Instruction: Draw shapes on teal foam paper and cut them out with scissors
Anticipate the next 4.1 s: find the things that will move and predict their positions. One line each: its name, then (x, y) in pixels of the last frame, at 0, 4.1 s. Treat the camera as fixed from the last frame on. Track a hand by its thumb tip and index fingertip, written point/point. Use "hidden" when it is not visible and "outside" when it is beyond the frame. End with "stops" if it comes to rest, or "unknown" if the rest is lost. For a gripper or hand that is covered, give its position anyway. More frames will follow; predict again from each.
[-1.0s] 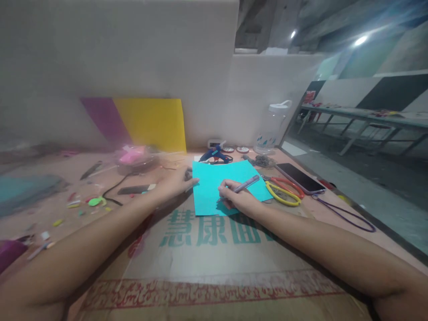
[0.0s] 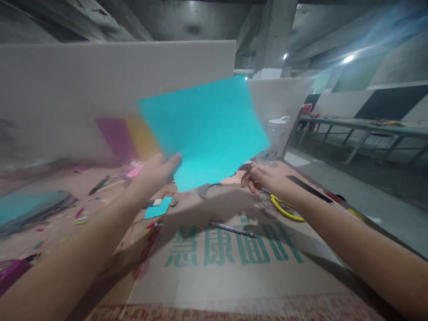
large teal foam sheet: (206, 134) (220, 141)
left hand: (179, 156)/(167, 172) (179, 164)/(175, 169)

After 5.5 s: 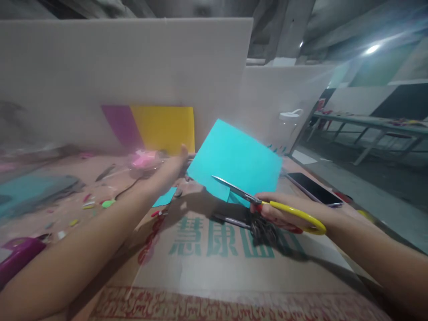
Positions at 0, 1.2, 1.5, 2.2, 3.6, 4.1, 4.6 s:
large teal foam sheet: (235, 163) (237, 158) (245, 164) (252, 184) (202, 98) (179, 116) (160, 129)
scissors with yellow and red handles: (262, 204) (261, 204) (259, 207) (262, 194) hidden hidden (255, 209)
long teal foam strip: hidden hidden (226, 195) (213, 219) (202, 222) stops
left hand: (192, 146)/(200, 169) (218, 178)/(209, 195) (224, 187)/(213, 206) (219, 212)/(202, 222) (158, 118)/(158, 117) unknown
right hand: (256, 205)/(255, 214) (258, 205)/(250, 213) (257, 209)/(249, 213) (254, 195)/(252, 202) unknown

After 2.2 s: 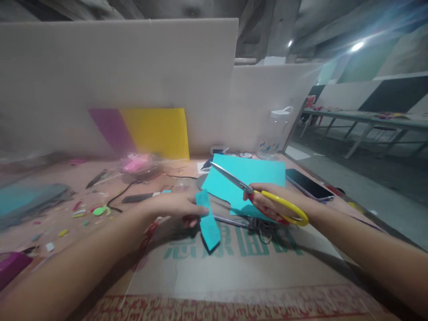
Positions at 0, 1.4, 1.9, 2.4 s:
large teal foam sheet: (246, 183) (192, 99) (170, 117) (152, 132)
scissors with yellow and red handles: (255, 192) hidden hidden (250, 207)
long teal foam strip: (208, 220) (197, 223) stops
left hand: (214, 212)/(197, 223) (148, 121)/(149, 119) unknown

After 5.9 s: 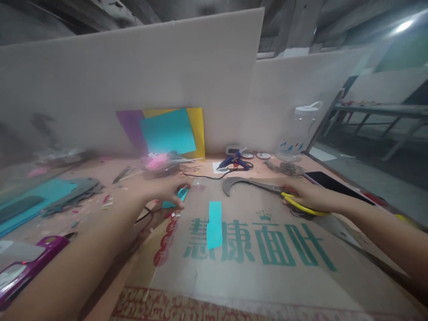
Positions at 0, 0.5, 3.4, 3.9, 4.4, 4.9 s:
scissors with yellow and red handles: (281, 193) (281, 193) hidden (278, 203) (286, 196) (298, 201)
small teal foam piece: (176, 198) (166, 198) (253, 168) (250, 170) (254, 185) (273, 217)
left hand: (178, 202)/(188, 189) (181, 196)/(180, 191) (247, 177)/(239, 185) (246, 177)/(234, 185) (250, 187)/(248, 197) (269, 218)/(263, 227)

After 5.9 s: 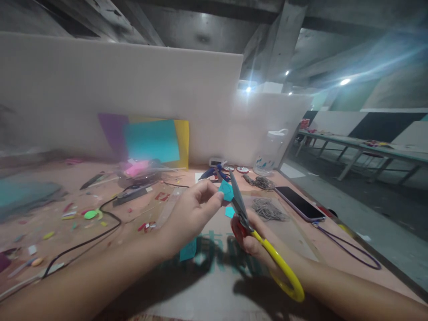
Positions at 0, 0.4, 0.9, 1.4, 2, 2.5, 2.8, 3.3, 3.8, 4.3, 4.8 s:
small teal foam piece: (226, 191) (226, 192) (226, 192) (227, 192) (226, 191) (226, 191) (225, 190) (224, 191) (222, 190) (220, 190) (216, 188)
left hand: (223, 191)/(220, 202) (224, 194)/(219, 205) (224, 196)/(220, 207) (225, 196)/(220, 207) (225, 196)/(218, 205) (226, 195)/(218, 204) (224, 193)/(214, 203) (222, 193)/(215, 203) (219, 192)/(213, 201) (216, 188)/(211, 198) (214, 183)/(208, 193)
right hand: (245, 244)/(233, 230) (243, 240)/(235, 231) (244, 237)/(237, 232) (244, 236)/(236, 230) (241, 233)/(239, 231) (243, 234)/(240, 233) (242, 235)/(239, 231) (241, 235)/(239, 230) stops

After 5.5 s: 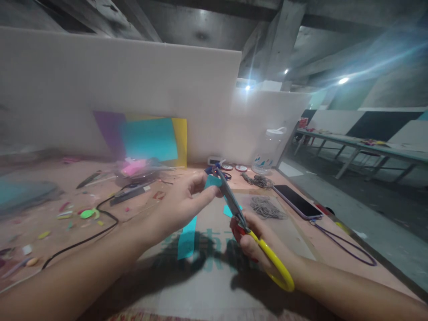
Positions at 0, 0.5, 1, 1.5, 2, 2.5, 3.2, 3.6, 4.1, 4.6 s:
small teal foam piece: (213, 183) (221, 195) (221, 194) (220, 191) stops
left hand: (218, 189)/(221, 193) (227, 204)/(232, 211) (226, 201)/(229, 205) (222, 196)/(219, 205) (219, 192)/(218, 203) (219, 189)/(215, 200) (219, 189)/(215, 200) (219, 189)/(214, 201) (219, 189)/(215, 201) (223, 196)/(219, 207)

